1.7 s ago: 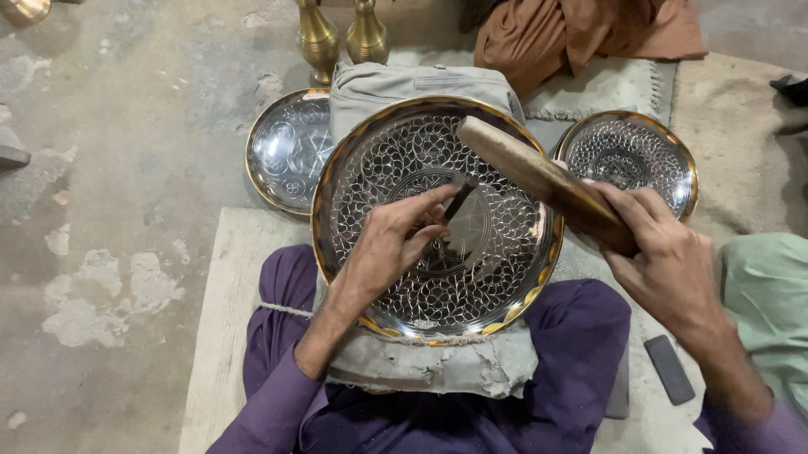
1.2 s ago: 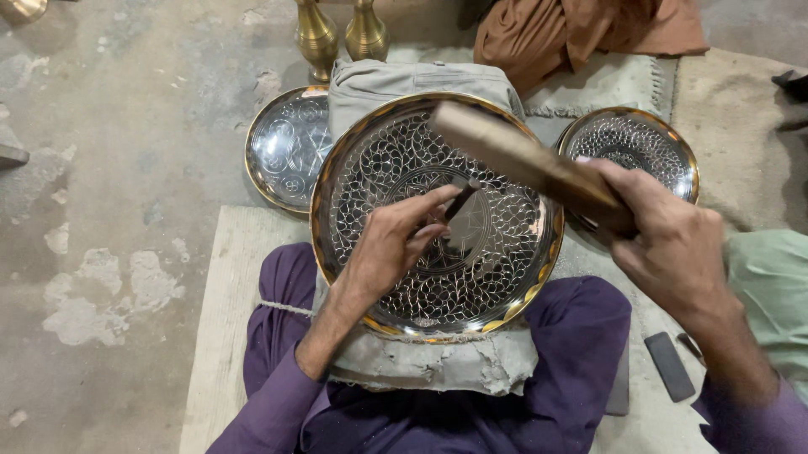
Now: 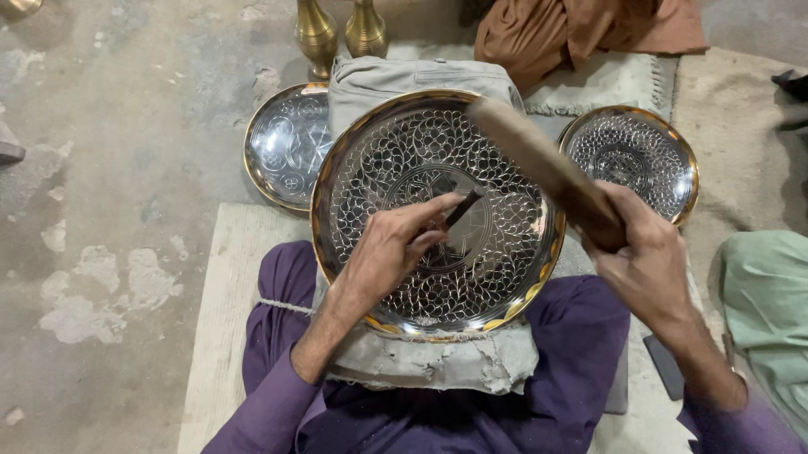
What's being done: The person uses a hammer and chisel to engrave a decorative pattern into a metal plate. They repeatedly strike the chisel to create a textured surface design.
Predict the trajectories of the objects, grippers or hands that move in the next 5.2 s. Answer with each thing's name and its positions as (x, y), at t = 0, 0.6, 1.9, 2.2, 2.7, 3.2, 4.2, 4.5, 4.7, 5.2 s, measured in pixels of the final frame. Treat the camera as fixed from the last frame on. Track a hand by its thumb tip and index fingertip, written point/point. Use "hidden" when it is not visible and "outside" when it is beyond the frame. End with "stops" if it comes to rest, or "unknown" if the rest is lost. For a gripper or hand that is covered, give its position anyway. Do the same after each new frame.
long wooden striking stick: (574, 192) (570, 203) (672, 275) (675, 299) (550, 168) (543, 167) (560, 187) (557, 185) (565, 210) (596, 308)
dark steel chisel: (456, 216) (458, 219) (439, 207) (425, 212) (416, 217) (420, 215) (438, 215) (447, 214) (461, 220) (493, 261)
left hand: (442, 238)/(461, 196) (445, 240)/(464, 195) (439, 225)/(445, 185) (436, 228)/(422, 192) (431, 233)/(406, 195) (435, 228)/(419, 203) (442, 232)/(436, 199) (446, 232)/(448, 201) (450, 240)/(465, 200) (452, 246)/(504, 250)
right hand: (582, 232)/(586, 193) (590, 241)/(590, 202) (582, 313)/(610, 292) (517, 330)/(536, 314) (576, 218)/(581, 145) (583, 186)/(528, 119) (590, 211)/(562, 155) (587, 216)/(572, 155) (600, 248)/(592, 190) (574, 305)/(594, 290)

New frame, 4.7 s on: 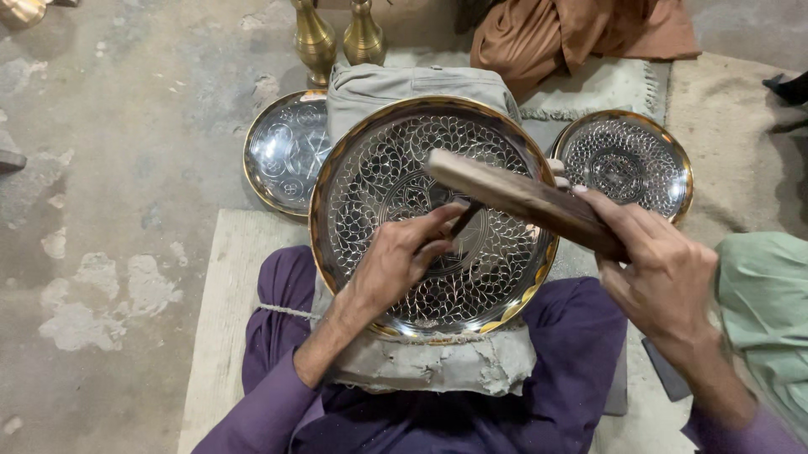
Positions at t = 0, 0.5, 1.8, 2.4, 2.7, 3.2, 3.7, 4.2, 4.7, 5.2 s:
long wooden striking stick: (562, 213) (595, 310) (611, 227) (587, 189) (566, 188) (556, 180) (554, 180) (545, 175) (544, 178) (543, 145)
dark steel chisel: (460, 223) (491, 264) (444, 207) (449, 213) (449, 208) (445, 209) (443, 214) (435, 216) (425, 221) (420, 218)
left hand: (449, 244)/(463, 204) (451, 250)/(503, 253) (441, 231)/(444, 186) (442, 233)/(453, 193) (442, 229)/(450, 186) (442, 231)/(447, 188) (439, 236)/(439, 194) (436, 236)/(432, 200) (432, 240)/(421, 202) (431, 237)/(415, 200)
right hand: (597, 250)/(588, 193) (573, 308)/(592, 292) (598, 277)/(634, 225) (619, 240)/(615, 172) (602, 228)/(576, 163) (594, 211)/(563, 152) (589, 203)/(554, 151) (565, 199)/(538, 145) (555, 197)/(525, 145) (588, 201)/(566, 126)

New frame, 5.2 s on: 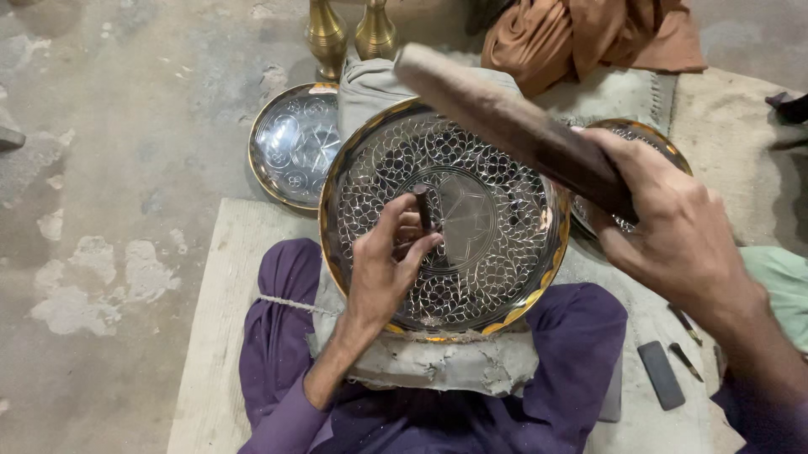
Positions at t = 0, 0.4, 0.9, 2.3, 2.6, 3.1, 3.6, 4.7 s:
long wooden striking stick: (555, 149) (560, 193) (578, 200) (507, 150) (531, 177) (546, 194) (558, 197) (612, 211)
dark steel chisel: (425, 216) (448, 216) (447, 221) (416, 228) (425, 224) (432, 230) (447, 219) (470, 234)
left hand: (436, 235)/(422, 198) (441, 240)/(452, 200) (444, 242)/(446, 199) (432, 244)/(406, 209) (431, 241)/(420, 209) (432, 246)/(428, 211) (444, 243)/(446, 202) (452, 251)/(477, 212)
right hand: (597, 207)/(580, 131) (577, 232)/(568, 167) (607, 227)/(583, 169) (559, 184)/(520, 129) (569, 197)/(525, 137) (571, 207)/(537, 151) (580, 238)/(576, 174) (585, 262)/(600, 207)

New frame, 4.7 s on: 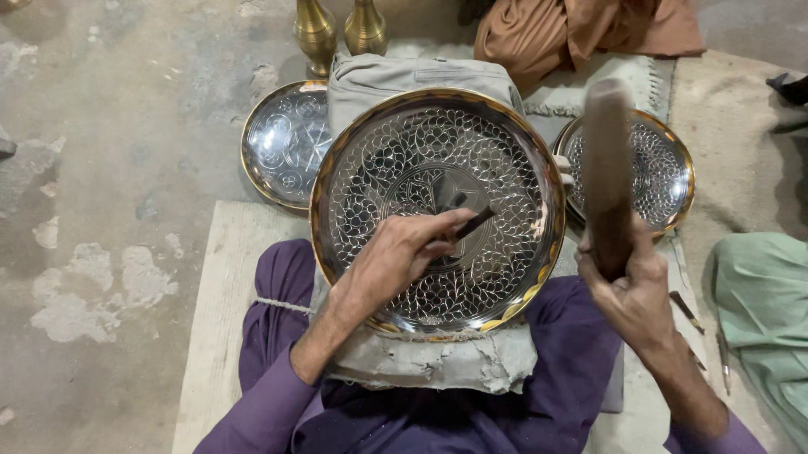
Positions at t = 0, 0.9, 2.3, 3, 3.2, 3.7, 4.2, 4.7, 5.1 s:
long wooden striking stick: (610, 202) (614, 240) (573, 174) (530, 148) (539, 150) (549, 175) (547, 210) (590, 193) (573, 180)
dark steel chisel: (466, 230) (471, 237) (443, 212) (430, 214) (435, 213) (445, 214) (453, 221) (385, 211) (377, 213)
left hand: (448, 247)/(472, 207) (448, 255)/(475, 219) (439, 238)/(442, 196) (433, 237)/(425, 200) (436, 238)/(433, 200) (439, 239)/(443, 198) (440, 241)/(460, 196) (394, 231)/(381, 198) (390, 225)/(376, 195)
right hand: (584, 255)/(597, 198) (585, 281)/(603, 240) (593, 229)/(586, 163) (564, 206)/(543, 135) (569, 208)/(549, 142) (580, 224)/(569, 155) (588, 244)/(585, 180) (577, 238)/(595, 196) (552, 235)/(571, 197)

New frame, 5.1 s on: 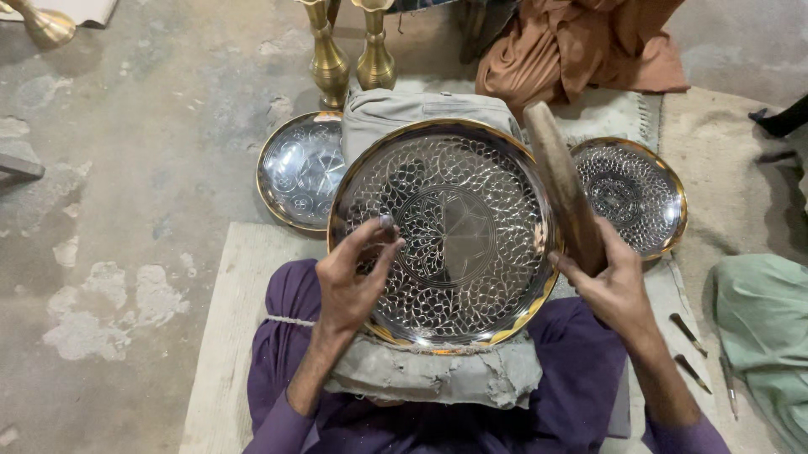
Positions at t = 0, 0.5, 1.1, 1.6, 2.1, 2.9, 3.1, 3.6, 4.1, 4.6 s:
long wooden striking stick: (571, 204) (673, 280) (583, 224) (571, 212) (527, 184) (540, 203) (530, 186) (559, 223) (556, 244) (565, 274)
dark steel chisel: (386, 233) (436, 237) (456, 241) (453, 241) (429, 238) (425, 244) (426, 241) (452, 243) (457, 247) (479, 260)
left hand: (398, 245)/(386, 217) (438, 262)/(433, 217) (442, 264)/(458, 224) (440, 262)/(455, 223) (430, 261)/(423, 224) (431, 264)/(420, 232) (431, 265)/(421, 230) (447, 266)/(451, 226) (450, 270)/(458, 229) (450, 279)/(486, 244)
right hand: (552, 256)/(569, 220) (559, 324)/(576, 306) (577, 278)/(598, 224) (596, 261)/(585, 200) (558, 227)/(538, 163) (559, 235)/(535, 172) (560, 233)/(540, 175) (594, 267)/(580, 205) (597, 280)/(579, 219) (588, 308)/(594, 264)

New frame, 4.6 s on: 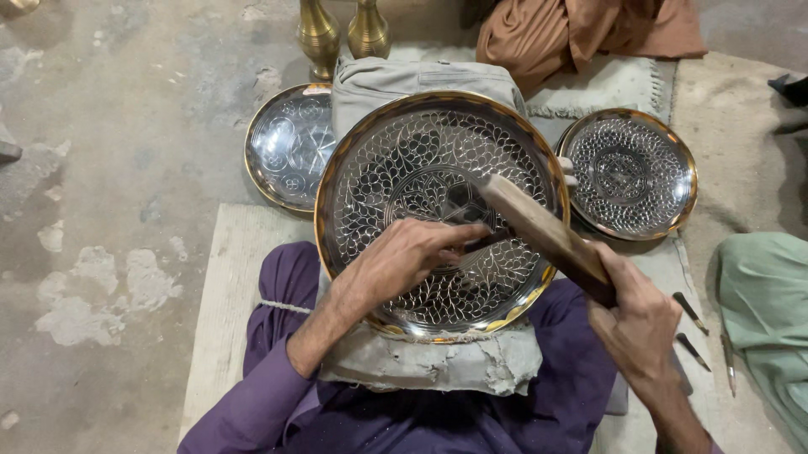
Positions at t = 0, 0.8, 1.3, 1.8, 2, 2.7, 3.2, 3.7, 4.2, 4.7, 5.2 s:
long wooden striking stick: (568, 255) (609, 242) (640, 268) (592, 238) (582, 215) (570, 201) (572, 216) (573, 227) (666, 256) (587, 300) (548, 304)
dark steel chisel: (480, 242) (476, 241) (480, 255) (445, 218) (449, 220) (440, 220) (448, 226) (460, 224) (461, 226) (477, 251) (478, 257)
left hand: (449, 261)/(487, 225) (453, 263)/(481, 223) (459, 272)/(489, 237) (444, 244)/(447, 200) (443, 244)/(451, 200) (444, 245)/(441, 209) (446, 246)/(453, 205) (449, 244)/(463, 201) (443, 253)/(466, 209) (448, 254)/(486, 239) (455, 258)/(490, 243)
right hand: (591, 289)/(600, 245) (582, 288)/(600, 253) (574, 299)/(588, 269) (585, 286)/(605, 232) (597, 266)/(603, 202) (590, 230)/(580, 167) (606, 246)/(580, 185) (608, 271)/(600, 209) (527, 325)/(541, 304) (555, 343)/(580, 312) (549, 347)/(569, 315)

